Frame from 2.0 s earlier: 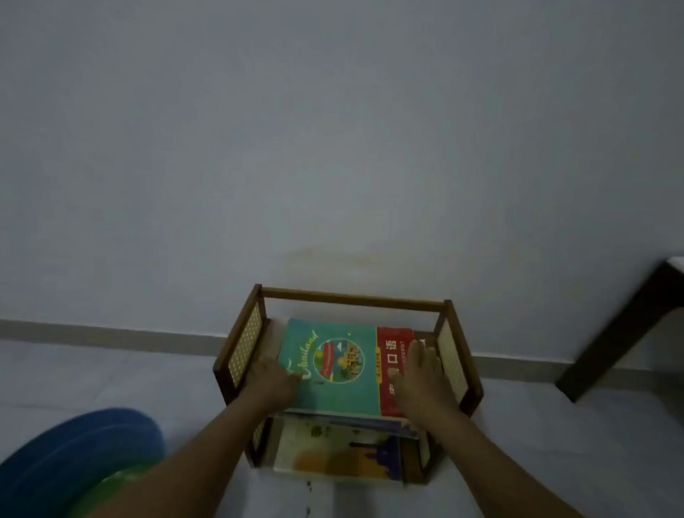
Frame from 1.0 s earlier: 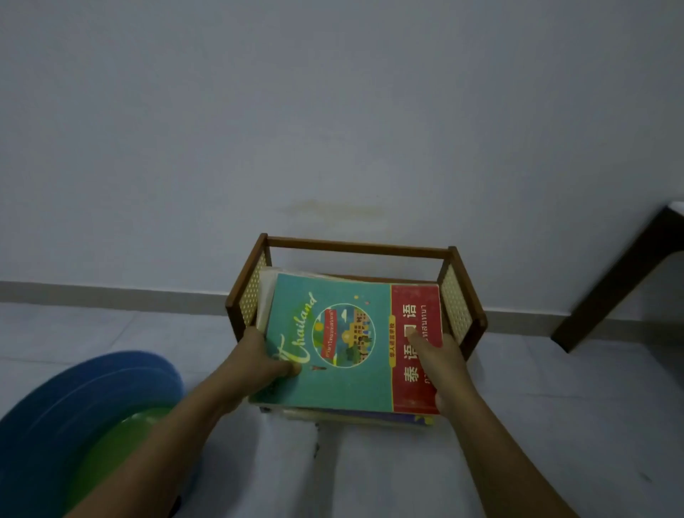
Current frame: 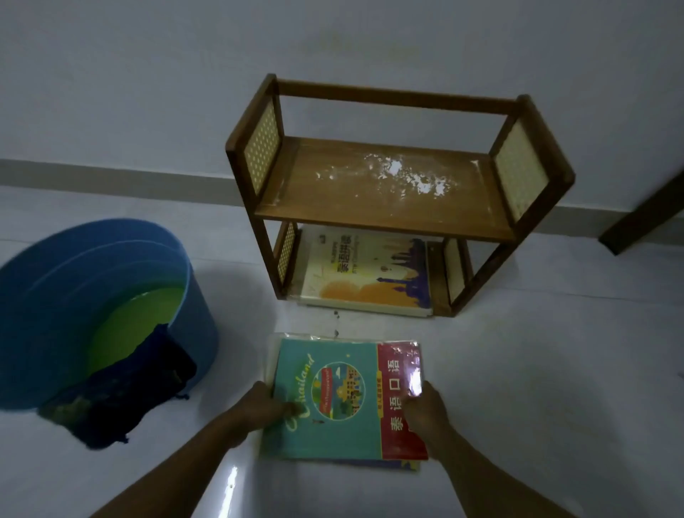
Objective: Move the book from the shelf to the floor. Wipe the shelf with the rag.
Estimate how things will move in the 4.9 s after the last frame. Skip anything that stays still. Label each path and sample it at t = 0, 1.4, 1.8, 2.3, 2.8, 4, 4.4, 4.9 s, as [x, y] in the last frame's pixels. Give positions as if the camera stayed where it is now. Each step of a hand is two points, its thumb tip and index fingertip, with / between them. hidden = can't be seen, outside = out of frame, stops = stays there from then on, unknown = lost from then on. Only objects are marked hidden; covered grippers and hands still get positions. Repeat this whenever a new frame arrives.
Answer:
stack of books with teal and red Thailand cover: [344, 399] [344, 436] hidden hidden hidden hidden hidden hidden
yellow and purple book in plastic sleeve: [366, 272] [353, 363] [351, 384] [345, 348] stops
dark blue rag: [123, 390] [123, 390] [123, 390] [106, 387] [387, 190] [411, 178] [410, 196] [367, 147]
left hand: [304, 410]/[298, 402] [306, 363]/[296, 371] [276, 383]/[258, 349] [83, 373]/[97, 351] [289, 164]/[270, 144] [259, 135]/[262, 103] [253, 135]/[257, 96] [259, 132]/[262, 101]
right hand: [403, 402]/[400, 398] [413, 346]/[421, 365] [370, 365]/[402, 331] [140, 354]/[155, 269] [393, 170]/[395, 153] [379, 184]/[394, 153] [402, 224]/[396, 183] [336, 157]/[338, 125]

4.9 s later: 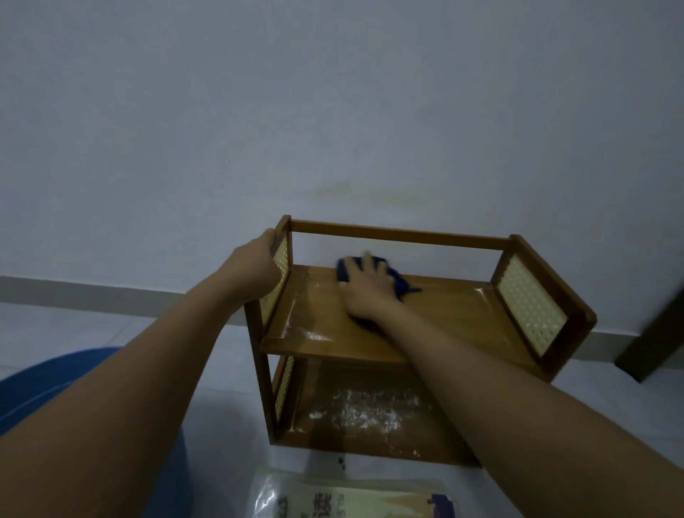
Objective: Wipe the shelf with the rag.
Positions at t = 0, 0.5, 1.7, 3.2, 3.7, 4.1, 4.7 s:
dark blue rag: [374, 276] [316, 316] [322, 321] [457, 293] [399, 241] [389, 344] [412, 416]
left hand: [272, 264]/[277, 236] [266, 266]/[278, 240] [266, 266]/[280, 237] [271, 268]/[280, 234] [268, 268]/[278, 231] [266, 313]/[281, 290] [277, 386]/[277, 373]
right hand: [345, 284]/[346, 255] [314, 342]/[293, 316] [317, 345]/[302, 315] [467, 305]/[465, 280] [424, 274]/[392, 236] [416, 378]/[390, 344] [386, 425]/[391, 391]

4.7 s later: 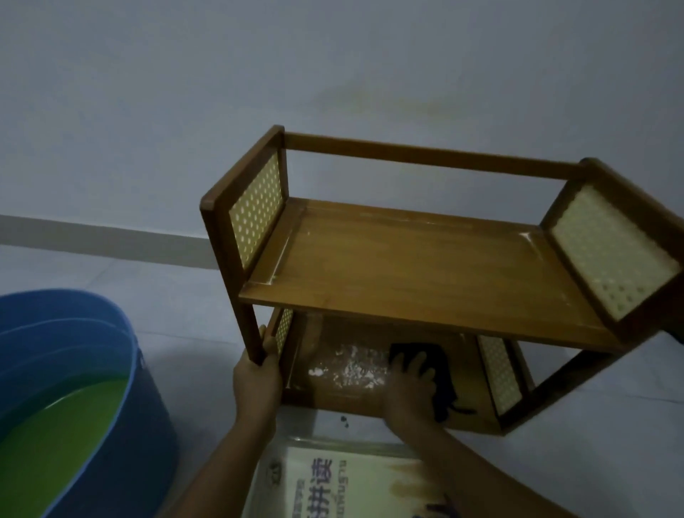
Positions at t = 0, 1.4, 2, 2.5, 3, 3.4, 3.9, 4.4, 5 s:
dark blue rag: [425, 374] [358, 396] [328, 374] [319, 375] [441, 374] [343, 332] [361, 375] [328, 369] [339, 325]
left hand: [270, 338]/[271, 324] [267, 356]/[272, 330] [269, 355]/[273, 330] [268, 357]/[269, 328] [272, 355]/[282, 327] [274, 355]/[286, 331] [271, 358]/[283, 333] stops
right hand: [396, 383]/[403, 346] [373, 411]/[353, 416] [333, 399]/[322, 370] [295, 397]/[287, 367] [443, 398]/[435, 353] [344, 340]/[328, 312] [369, 398]/[360, 366] [306, 387]/[308, 351] [335, 334]/[333, 316]

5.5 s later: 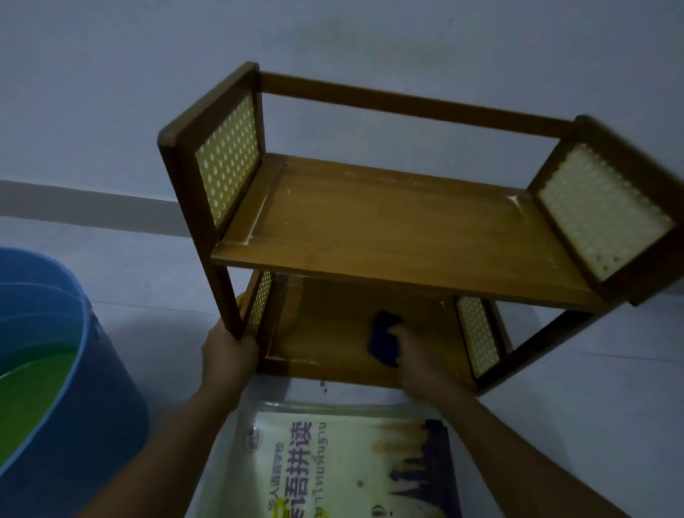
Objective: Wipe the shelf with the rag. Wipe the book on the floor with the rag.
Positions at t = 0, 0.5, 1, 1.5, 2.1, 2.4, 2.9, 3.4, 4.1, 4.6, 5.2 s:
yellow and purple book in plastic sleeve: [342, 472] [342, 472] [342, 472] [342, 472] [342, 472] [342, 472] [342, 472] [342, 472] [342, 472] [372, 463] [347, 509]
dark blue rag: [387, 337] [299, 345] [427, 329] outside outside [301, 452] [388, 505] outside [442, 446] [545, 479] [544, 444]
left hand: [248, 330]/[254, 298] [246, 332]/[251, 303] [242, 366]/[195, 320] outside/[207, 487] outside/[218, 470] outside/[221, 485] outside/[232, 475] outside/[210, 483] outside/[269, 505] outside [287, 473]/[287, 462]
right hand: [396, 359]/[381, 331] [314, 368]/[305, 345] [437, 350]/[431, 316] outside outside [290, 489]/[287, 440] outside/[372, 493] outside [444, 469]/[435, 419] [541, 446]/[529, 436] [543, 433]/[547, 389]

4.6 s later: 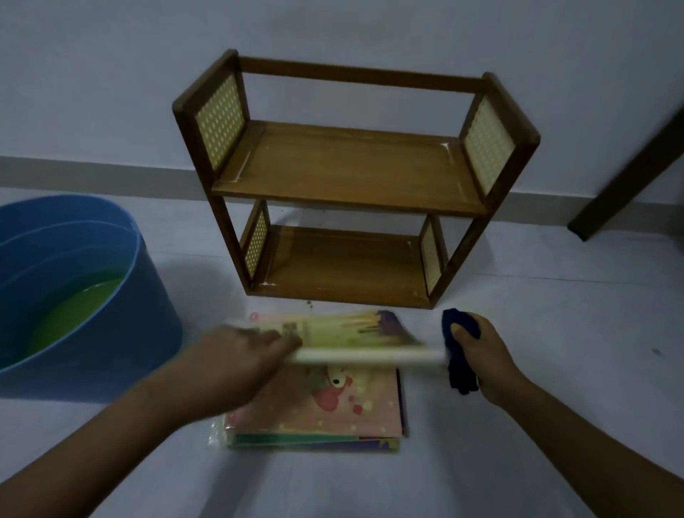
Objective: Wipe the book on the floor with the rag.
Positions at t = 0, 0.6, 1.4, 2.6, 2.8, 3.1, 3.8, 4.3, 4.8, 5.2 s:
yellow and purple book in plastic sleeve: [337, 340] [321, 373] [321, 363] [332, 291] [334, 275] [324, 297] [529, 369] [515, 381] stops
dark blue rag: [460, 347] [452, 317] [259, 388] [430, 378] [430, 378] [430, 378] [430, 378] [434, 361] [364, 340] [308, 324]
left hand: [278, 383]/[298, 342] [275, 338]/[275, 335] [269, 446]/[260, 339] unknown
right hand: [456, 323]/[451, 320] [448, 307]/[455, 280] [268, 413]/[246, 390] unknown

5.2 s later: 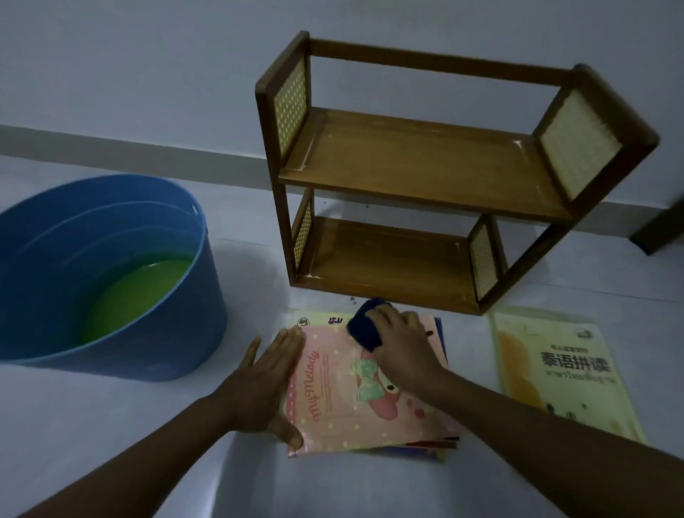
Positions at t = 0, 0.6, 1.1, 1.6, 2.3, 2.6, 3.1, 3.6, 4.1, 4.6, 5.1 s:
dark blue rag: [370, 323] [506, 342] [537, 330] [362, 418] [458, 340] [505, 388] [505, 388] [505, 388] [505, 388] [494, 370] [352, 393]
pink My Melody notebook: [366, 387] [366, 387] [386, 332] [384, 392] [384, 392] [384, 392] [423, 278] [495, 322] [572, 404] [578, 404] [578, 404]
left hand: [312, 435]/[300, 327] [366, 467]/[385, 374] [358, 320]/[372, 310] [338, 437]/[342, 348] [339, 436]/[333, 356] [340, 437]/[340, 346] [366, 315]/[352, 273] [469, 389]/[450, 320] [577, 423]/[551, 392] [392, 390]/[376, 315] [321, 420]/[308, 330]
right hand: [376, 344]/[365, 307] [511, 366]/[509, 333] [533, 327]/[531, 295] [364, 481]/[340, 436] [459, 369]/[445, 328] [435, 467]/[411, 396] [504, 275]/[486, 261] [524, 342]/[554, 325] [603, 394]/[613, 375] [471, 401]/[468, 350] [353, 432]/[331, 396]

